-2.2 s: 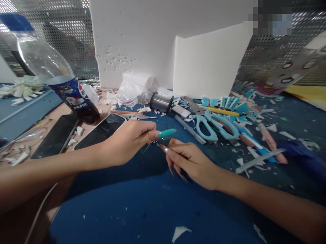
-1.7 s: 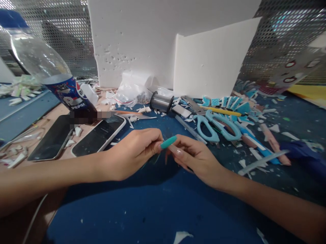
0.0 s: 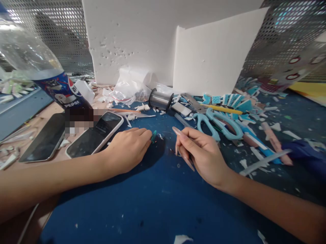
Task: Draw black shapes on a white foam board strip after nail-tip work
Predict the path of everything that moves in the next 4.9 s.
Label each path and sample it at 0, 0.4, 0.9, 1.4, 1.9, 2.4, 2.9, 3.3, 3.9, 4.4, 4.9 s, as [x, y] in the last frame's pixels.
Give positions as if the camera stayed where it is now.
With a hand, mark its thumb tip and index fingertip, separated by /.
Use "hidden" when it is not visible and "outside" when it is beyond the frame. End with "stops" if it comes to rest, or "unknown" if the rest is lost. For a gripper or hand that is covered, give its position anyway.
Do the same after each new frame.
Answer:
metal tweezers: [187, 153] [187, 154] [187, 154] [179, 155] [186, 152] [185, 152] [185, 153] [183, 150] [180, 152] [179, 152] [178, 165]
left hand: [148, 138]/[144, 145] [144, 134]/[141, 138] [143, 146]/[147, 146] [159, 136]/[153, 151] [159, 138]/[154, 153] [159, 138]/[154, 152] [162, 141]/[156, 153] [160, 144]/[155, 158] [156, 141]/[148, 153] [157, 141]/[148, 153] [157, 135]/[148, 146]
right hand: [177, 132]/[180, 150] [176, 132]/[180, 150] [176, 132]/[180, 151] [180, 144]/[181, 160] [175, 148]/[177, 164] [173, 147]/[176, 163] [173, 148]/[178, 164] [172, 145]/[177, 161] [168, 148]/[172, 163] [167, 148]/[173, 163] [171, 144]/[168, 163]

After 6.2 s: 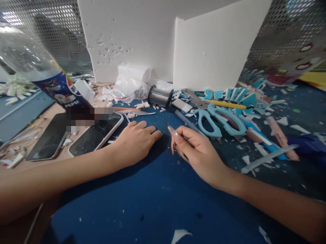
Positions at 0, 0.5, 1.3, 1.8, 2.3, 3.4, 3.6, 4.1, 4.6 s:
metal tweezers: [181, 148] [180, 150] [173, 154] [172, 154] [172, 153] [181, 153] [181, 153] [180, 152] [188, 149]
left hand: [151, 139]/[151, 141] [150, 130]/[145, 139] [155, 133]/[149, 146] [156, 134]/[150, 148] [155, 133]/[151, 148] [158, 134]/[151, 142] [158, 132]/[150, 138] [156, 131]/[152, 134] [169, 146]/[164, 146]
right hand: [172, 132]/[175, 150] [170, 134]/[182, 154] [164, 144]/[180, 163] [163, 144]/[179, 163] [164, 144]/[177, 162] [176, 135]/[178, 154] [174, 135]/[178, 155] [174, 135]/[178, 154] [183, 127]/[184, 147]

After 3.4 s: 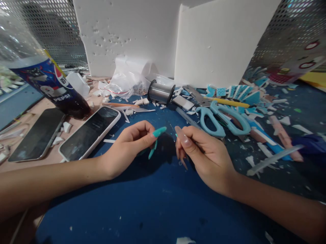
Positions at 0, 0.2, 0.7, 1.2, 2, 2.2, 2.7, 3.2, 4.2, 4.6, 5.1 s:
metal tweezers: [185, 155] [185, 155] [184, 154] [193, 150] [178, 153] [176, 155] stops
left hand: [159, 133]/[151, 142] [159, 131]/[150, 137] [157, 130]/[153, 133] [170, 145]/[165, 145] [155, 128]/[152, 142] [157, 129]/[153, 146] [158, 130]/[153, 147] [157, 130]/[152, 146] [157, 130]/[153, 146] [160, 134]/[157, 147] [155, 137]/[146, 149]
right hand: [180, 134]/[182, 155] [178, 135]/[182, 156] [178, 135]/[181, 155] [188, 126]/[188, 148] [172, 141]/[184, 163] [168, 143]/[180, 165] [167, 143]/[180, 164] [167, 144]/[180, 164] [167, 142]/[180, 164] [167, 143]/[179, 163] [166, 142]/[175, 162]

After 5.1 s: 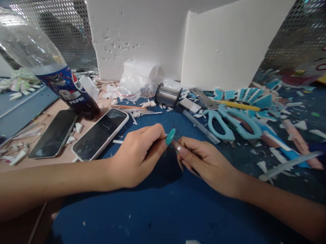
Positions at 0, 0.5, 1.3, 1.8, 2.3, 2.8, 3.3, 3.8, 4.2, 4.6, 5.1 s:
metal tweezers: [185, 157] [192, 158] [202, 149] [200, 148] [198, 152] [184, 146] [188, 152] [187, 151] [187, 150] [187, 147] [190, 146]
small piece of thin silver wire: [173, 138] [177, 141] hidden hidden [166, 135] [167, 134] stops
left hand: [164, 139]/[155, 151] [165, 137]/[160, 149] [160, 141]/[163, 142] [159, 138]/[160, 141] [159, 129]/[152, 143] [163, 131]/[160, 145] [165, 132]/[162, 148] [165, 133]/[162, 147] [165, 131]/[162, 146] stops
right hand: [175, 144]/[184, 165] [183, 140]/[184, 162] [194, 123]/[196, 146] [195, 123]/[197, 141] [191, 130]/[194, 150] [183, 138]/[192, 162] [180, 144]/[188, 165] [179, 143]/[186, 163] [179, 142]/[186, 162] [177, 141]/[184, 161] [176, 143]/[183, 161]

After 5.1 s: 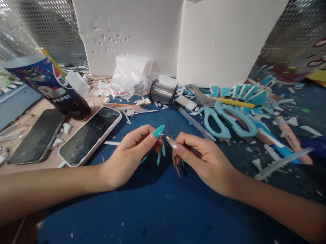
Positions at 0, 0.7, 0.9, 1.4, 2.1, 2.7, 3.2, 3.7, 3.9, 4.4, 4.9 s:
metal tweezers: [185, 147] [189, 149] [190, 148] [180, 143] [180, 144] [180, 145] [192, 148] [186, 159] [186, 161] [190, 155] [191, 150]
left hand: [159, 131]/[157, 146] [155, 127]/[162, 147] [154, 128]/[165, 148] [153, 127]/[166, 145] [150, 127]/[166, 144] [151, 129]/[168, 146] [155, 130]/[157, 163] [161, 143]/[155, 154] [159, 143]/[151, 160] [157, 140]/[151, 156] [157, 137]/[151, 152]
right hand: [171, 143]/[178, 163] [185, 136]/[184, 151] [187, 132]/[185, 149] [183, 139]/[188, 163] [182, 141]/[188, 163] [180, 142]/[186, 163] [192, 133]/[190, 150] [175, 148]/[181, 167] [178, 143]/[181, 164] [178, 144]/[185, 167] [174, 144]/[179, 160]

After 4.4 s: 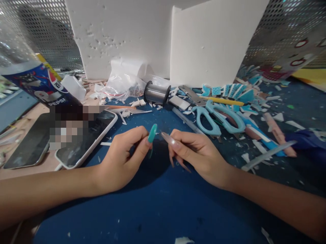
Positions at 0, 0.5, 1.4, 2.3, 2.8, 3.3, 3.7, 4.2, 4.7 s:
metal tweezers: [179, 150] [181, 146] [184, 150] [175, 148] stops
left hand: [149, 138]/[144, 153] [150, 135]/[144, 150] [147, 135]/[145, 143] [155, 130]/[151, 145] [155, 131]/[150, 148] stops
right hand: [168, 140]/[176, 162] [165, 140]/[170, 156] [171, 131]/[175, 146] [170, 142]/[173, 158] [170, 141]/[175, 157] [169, 142]/[174, 157] [169, 141]/[174, 157] [168, 142]/[172, 157] [167, 144]/[172, 159]

